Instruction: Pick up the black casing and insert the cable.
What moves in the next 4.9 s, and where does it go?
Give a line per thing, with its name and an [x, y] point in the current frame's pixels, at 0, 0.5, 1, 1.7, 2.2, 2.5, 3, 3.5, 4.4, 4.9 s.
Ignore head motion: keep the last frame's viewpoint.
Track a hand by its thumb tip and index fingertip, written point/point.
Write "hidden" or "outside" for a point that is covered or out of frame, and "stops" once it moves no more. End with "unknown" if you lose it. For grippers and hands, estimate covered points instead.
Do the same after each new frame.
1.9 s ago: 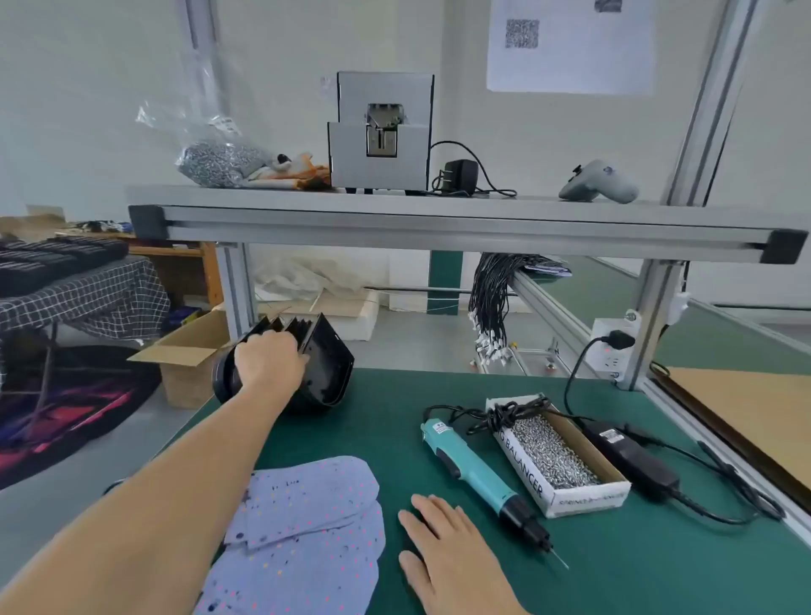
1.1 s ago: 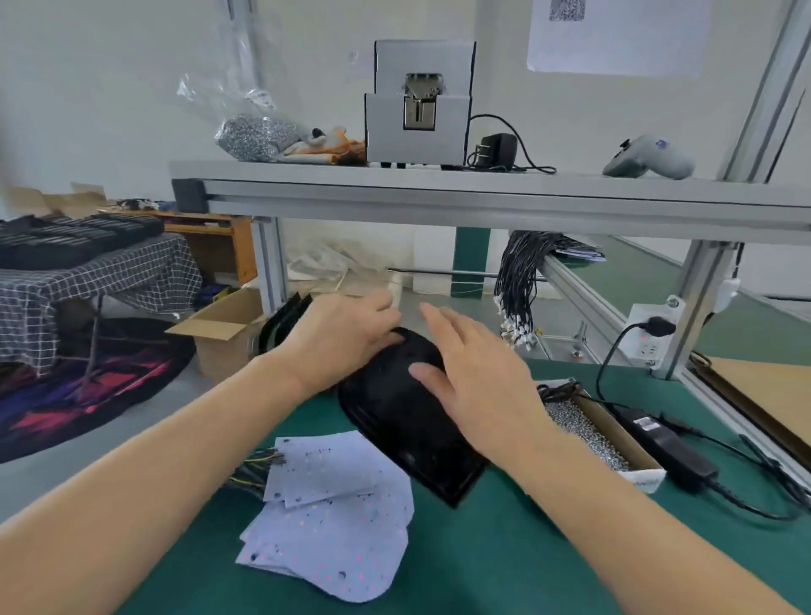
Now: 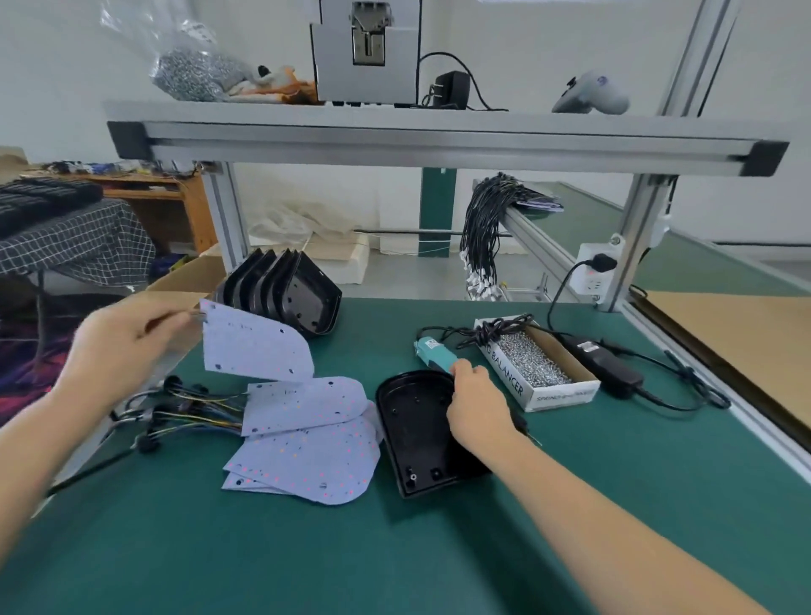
black plastic casing: [428, 431] [439, 432] [439, 432] [439, 432] [440, 431] [416, 372] [374, 337] [395, 399] [427, 393] [428, 375]
white LED panel with black cable: [256, 344] [405, 352] [579, 435] [532, 381] [582, 455] [584, 452] [601, 439] [569, 479] [580, 463] [595, 451]
left hand: [180, 316]/[201, 308] [324, 245]/[332, 236] [155, 250]/[157, 245] [485, 213]/[499, 211] [410, 389]/[402, 381] [351, 353]/[353, 352] [370, 414]/[378, 404] [359, 348]/[367, 334] [401, 359]/[400, 349] [407, 334]/[406, 333]
right hand: [460, 394]/[457, 371] [321, 264]/[299, 223] [480, 329]/[498, 351] [387, 339]/[376, 339] [458, 297]/[469, 294] [478, 294]/[467, 301] [439, 307]/[450, 288] [420, 323]/[418, 307] [423, 309]/[413, 321] [414, 321]/[409, 327]

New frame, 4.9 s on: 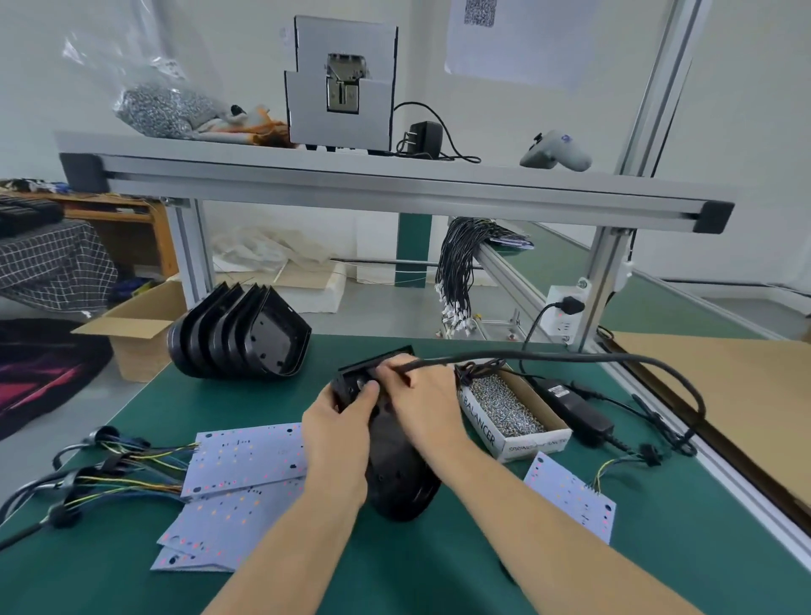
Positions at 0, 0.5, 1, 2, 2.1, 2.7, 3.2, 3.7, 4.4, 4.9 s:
black plastic casing: [390, 441] [369, 426] [378, 403] [384, 364] [404, 365] [399, 370] [406, 393] [407, 400] [391, 410] [375, 393]
white LED panel with black cable: [568, 514] [560, 544] [590, 548] [506, 570] [512, 577] [491, 566] [492, 533] [497, 485] [461, 492] [430, 492]
left hand: [374, 383]/[373, 383] [337, 380]/[335, 389] [339, 359]/[346, 368] [341, 335]/[344, 334] [358, 337]/[362, 337] [367, 354]/[365, 345] [385, 375]/[388, 340] [392, 400]/[400, 346] [379, 392]/[387, 349] [375, 362]/[384, 335]
right hand: [382, 369]/[377, 375] [436, 370]/[446, 295] [447, 337]/[441, 348] [423, 425]/[419, 412] [400, 431]/[403, 430] [396, 433]/[422, 399] [435, 388]/[432, 369] [401, 359]/[395, 361] [393, 364]/[388, 359] [381, 373]/[365, 361]

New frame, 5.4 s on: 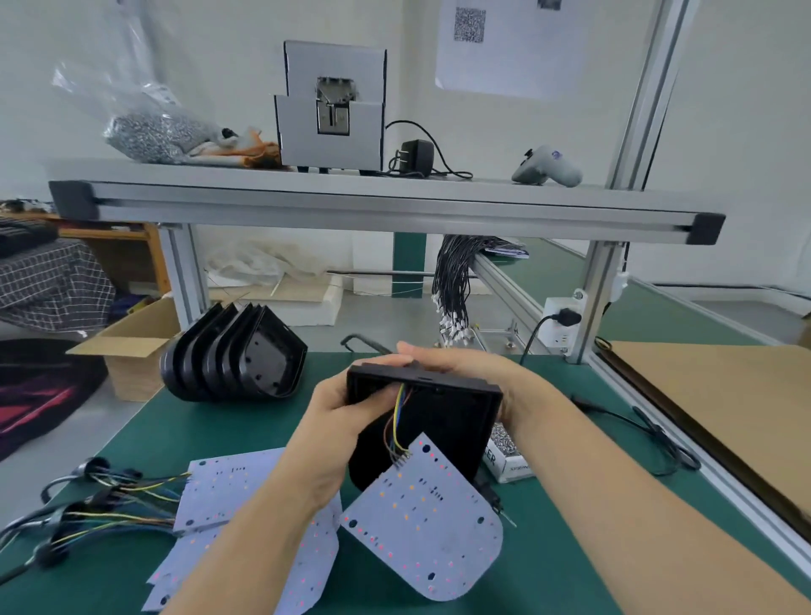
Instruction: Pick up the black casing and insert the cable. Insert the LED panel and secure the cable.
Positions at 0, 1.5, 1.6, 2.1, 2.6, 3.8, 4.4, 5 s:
black plastic casing: [424, 425] [402, 464] [405, 460] [403, 450] [412, 446] [416, 497] [421, 507] [430, 528]
white LED panel with black cable: [424, 520] [434, 459] [426, 450] [412, 437] [412, 446] [417, 495] [418, 502] [423, 547]
left hand: [398, 388]/[413, 363] [377, 386]/[409, 407] [369, 380]/[401, 400] [349, 380]/[392, 391] [361, 376]/[402, 397] [410, 406]/[403, 420] [410, 416]/[409, 404] [431, 524]/[427, 471]
right hand: [397, 343]/[377, 374] [466, 446]/[472, 455] [461, 440]/[467, 445] [450, 428]/[447, 433] [445, 443]/[457, 454] [443, 425]/[429, 418] [455, 414]/[451, 442] [421, 402]/[390, 453]

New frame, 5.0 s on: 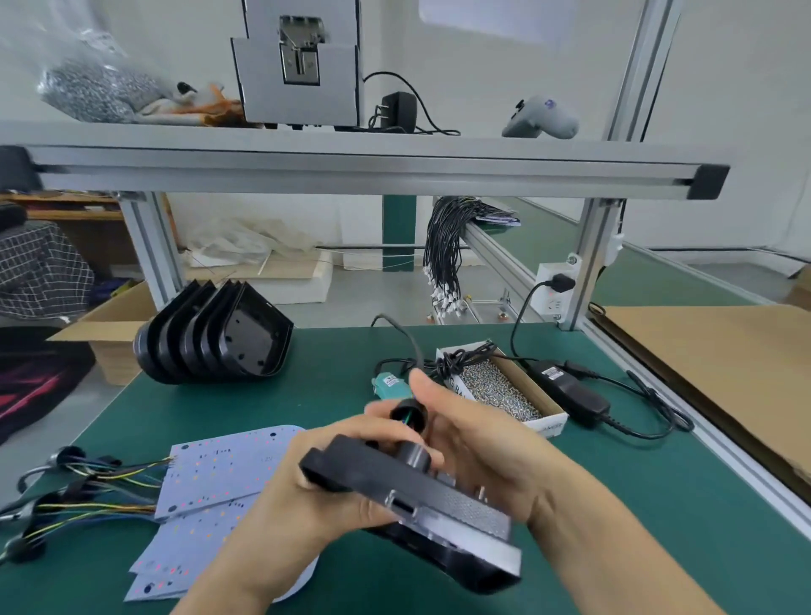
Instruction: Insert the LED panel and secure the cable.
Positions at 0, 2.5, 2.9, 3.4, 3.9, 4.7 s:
black plastic casing: [418, 510] [436, 506] [448, 517] [420, 514] [403, 510] [415, 515]
white LED panel with black cable: [412, 529] [440, 528] [437, 531] [416, 540] [405, 537] [414, 541]
left hand: [419, 507]/[415, 448] [437, 518]/[442, 503] [456, 495]/[430, 401] [430, 504]/[433, 432] [412, 491]/[383, 417] [416, 500]/[388, 457]
right hand: [407, 376]/[375, 431] [445, 333]/[434, 355] [448, 324]/[437, 344] [427, 327]/[414, 349] [431, 394]/[380, 393] [432, 433]/[406, 429]

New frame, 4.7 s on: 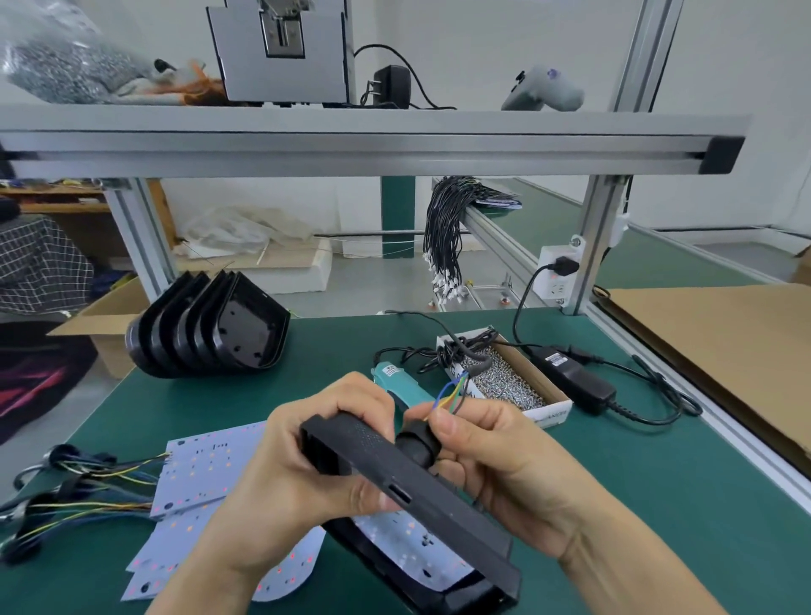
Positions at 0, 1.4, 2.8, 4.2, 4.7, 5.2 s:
black plastic casing: [412, 517] [392, 523] [392, 529] [357, 519] [352, 507] [346, 495]
white LED panel with black cable: [412, 545] [376, 545] [382, 559] [345, 520] [354, 522] [363, 524]
left hand: [412, 503]/[383, 455] [398, 511]/[383, 456] [403, 515]/[382, 461] [329, 483]/[348, 418] unknown
right hand: [429, 429]/[402, 424] [412, 439]/[386, 433] [409, 456]/[386, 443] [385, 383]/[353, 398] [344, 421]/[356, 423] [362, 436]/[356, 423]

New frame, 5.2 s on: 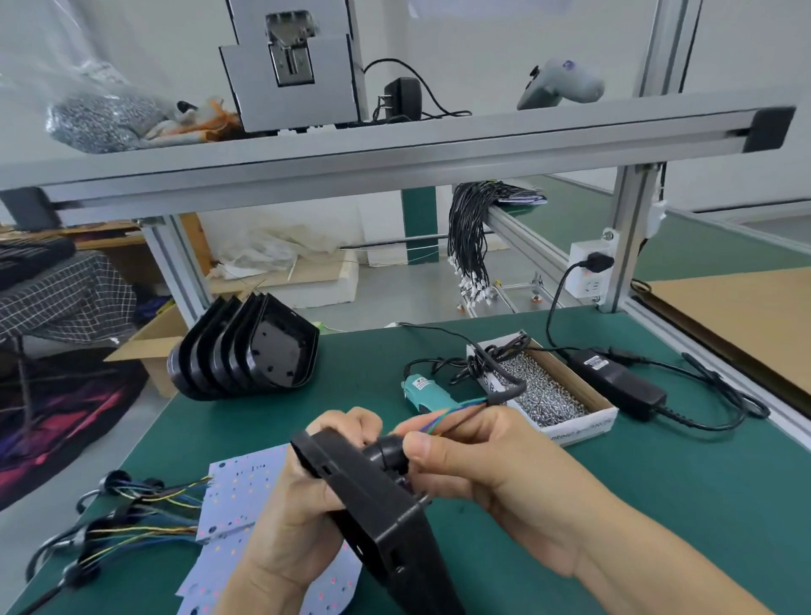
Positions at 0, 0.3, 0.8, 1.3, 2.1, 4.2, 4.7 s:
black plastic casing: [380, 526] [397, 528] [401, 534] [414, 549] [416, 574] hidden [404, 528]
white LED panel with black cable: [399, 558] [405, 559] [405, 572] [402, 583] [410, 605] hidden [396, 534]
left hand: [374, 493]/[356, 468] [395, 499]/[380, 461] [397, 511]/[387, 478] [425, 551]/[403, 497] [420, 583]/[420, 536] unknown
right hand: [392, 464]/[386, 448] [424, 468]/[400, 449] [424, 472]/[396, 457] [432, 481]/[411, 474] [451, 519]/[410, 511] [386, 431]/[366, 426] [379, 432]/[367, 432]

